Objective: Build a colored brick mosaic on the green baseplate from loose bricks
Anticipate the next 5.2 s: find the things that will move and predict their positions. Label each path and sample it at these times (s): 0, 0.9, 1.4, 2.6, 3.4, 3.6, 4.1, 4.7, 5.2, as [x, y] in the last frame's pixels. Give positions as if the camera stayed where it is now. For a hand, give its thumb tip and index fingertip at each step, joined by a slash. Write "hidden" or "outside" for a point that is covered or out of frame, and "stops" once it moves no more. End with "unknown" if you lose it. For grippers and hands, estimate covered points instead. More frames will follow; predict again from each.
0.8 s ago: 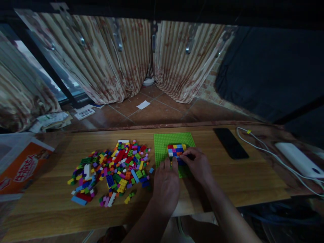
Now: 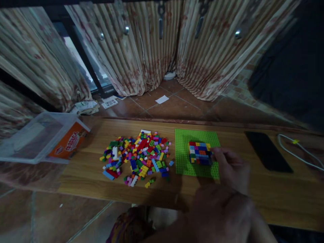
long yellow brick: [161, 157] [161, 157] hidden [151, 167] [178, 154] [170, 159] [163, 159] [160, 163] [160, 163]
left hand: [248, 214]/[248, 208] [241, 210]/[244, 204] [232, 202]/[237, 200] [231, 199]/[238, 200] [231, 201]/[241, 199] [232, 200]/[245, 201] [236, 203]/[247, 203] [232, 206]/[242, 209] [231, 204]/[239, 209]
right hand: [213, 149]/[211, 151] [156, 173]/[153, 168] [147, 175]/[140, 170] [152, 169]/[149, 166] [181, 157]/[176, 153] [172, 161]/[167, 156] [166, 163]/[164, 159] [176, 157]/[171, 156] [169, 157]/[164, 155]

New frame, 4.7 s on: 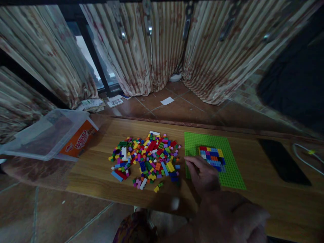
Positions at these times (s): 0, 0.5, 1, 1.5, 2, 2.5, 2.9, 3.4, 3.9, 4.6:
left hand: [257, 220]/[268, 225] [258, 219]/[268, 225] [259, 218]/[268, 221] [273, 223]/[283, 226] [270, 222]/[279, 225] [267, 221]/[277, 222] [265, 219]/[277, 222] [267, 221]/[274, 223] [281, 235]/[282, 231] [277, 232]/[277, 225]
right hand: [189, 162]/[183, 160] [181, 160]/[175, 158] [213, 159]/[209, 157] [227, 162]/[222, 162] [225, 162]/[221, 162] [225, 161]/[223, 158] [223, 158]/[222, 157] [224, 157]/[223, 158] [213, 161]/[208, 160] [173, 173]/[174, 166]

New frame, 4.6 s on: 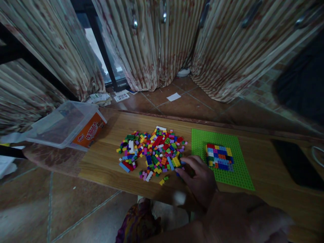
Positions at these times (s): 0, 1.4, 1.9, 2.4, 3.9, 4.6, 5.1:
long red brick: hidden hidden hidden hidden [173, 143] [244, 164] [223, 161]
right hand: [178, 167]/[179, 161] [178, 163]/[175, 160] [182, 162]/[176, 162] [188, 163]/[183, 162] [198, 160]/[193, 154] [250, 160]/[250, 155] [231, 163]/[226, 160]

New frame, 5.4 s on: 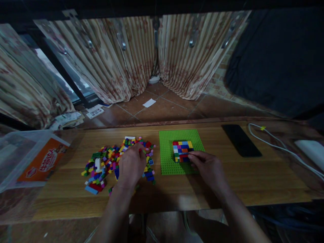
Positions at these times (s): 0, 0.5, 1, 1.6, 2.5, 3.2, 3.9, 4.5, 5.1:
long white brick: [130, 138] [130, 138] [130, 138] [130, 138] [130, 138] [129, 139] [156, 151] [145, 150] [145, 151]
small green brick: hidden hidden hidden hidden hidden hidden [162, 156] [156, 158] hidden
left hand: [140, 152]/[145, 151] [139, 151]/[145, 150] [140, 151]/[146, 151] [142, 152]/[148, 152] [118, 142]/[120, 140] [127, 141]/[129, 139] [160, 152]/[157, 150] [150, 151]/[147, 152] [148, 151]/[148, 158]
right hand: [189, 155]/[187, 154] [189, 154]/[188, 156] [187, 154]/[185, 157] [186, 153]/[188, 157] [189, 149]/[190, 151] [189, 149]/[191, 151] [161, 167]/[162, 156] [152, 159]/[150, 162] [153, 159]/[147, 154]

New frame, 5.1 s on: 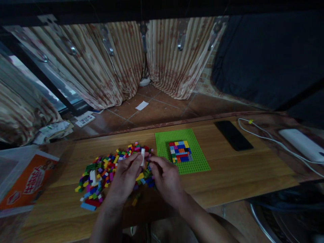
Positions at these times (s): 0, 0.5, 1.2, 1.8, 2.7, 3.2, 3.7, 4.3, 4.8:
long white brick: [143, 157] [174, 169] [182, 159] stops
small red brick: hidden hidden [163, 164] [169, 166] hidden hidden hidden [172, 164] [152, 173]
left hand: [146, 157]/[147, 164] [174, 168]/[171, 182] [169, 161]/[172, 161] [174, 162]/[176, 156] [175, 169]/[178, 158] [175, 170]/[178, 157] [172, 154]/[170, 150] [163, 153]/[175, 150] [108, 154]/[114, 152]
right hand: [152, 165]/[146, 160] [176, 171]/[172, 173] [188, 159]/[186, 161] [187, 157]/[185, 157] [185, 155]/[185, 156] [185, 153]/[185, 155] [198, 145]/[198, 150] [171, 167]/[172, 159] [154, 179]/[153, 171]

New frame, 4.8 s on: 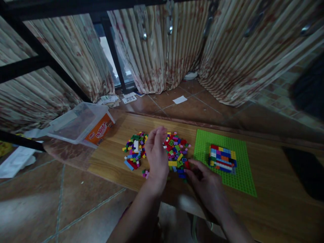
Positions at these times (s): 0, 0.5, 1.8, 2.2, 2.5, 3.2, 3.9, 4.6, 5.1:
orange brick: [166, 160] [166, 160] [166, 161] [166, 161] [167, 161] [199, 157] [237, 169] [233, 167] [233, 167]
left hand: [163, 130]/[167, 130] [157, 130]/[157, 129] [153, 130]/[152, 130] [148, 129]/[148, 129] [147, 130]/[148, 129] [163, 132]/[163, 132] [218, 169]/[214, 156] [218, 172]/[217, 158] [218, 175]/[215, 159]
right hand: [188, 170]/[187, 162] [188, 164]/[184, 160] [169, 166]/[167, 156] [167, 163]/[165, 157] [167, 163]/[167, 159] [203, 159]/[201, 157] [240, 165]/[240, 162] [237, 163]/[236, 161] [237, 164]/[234, 163]

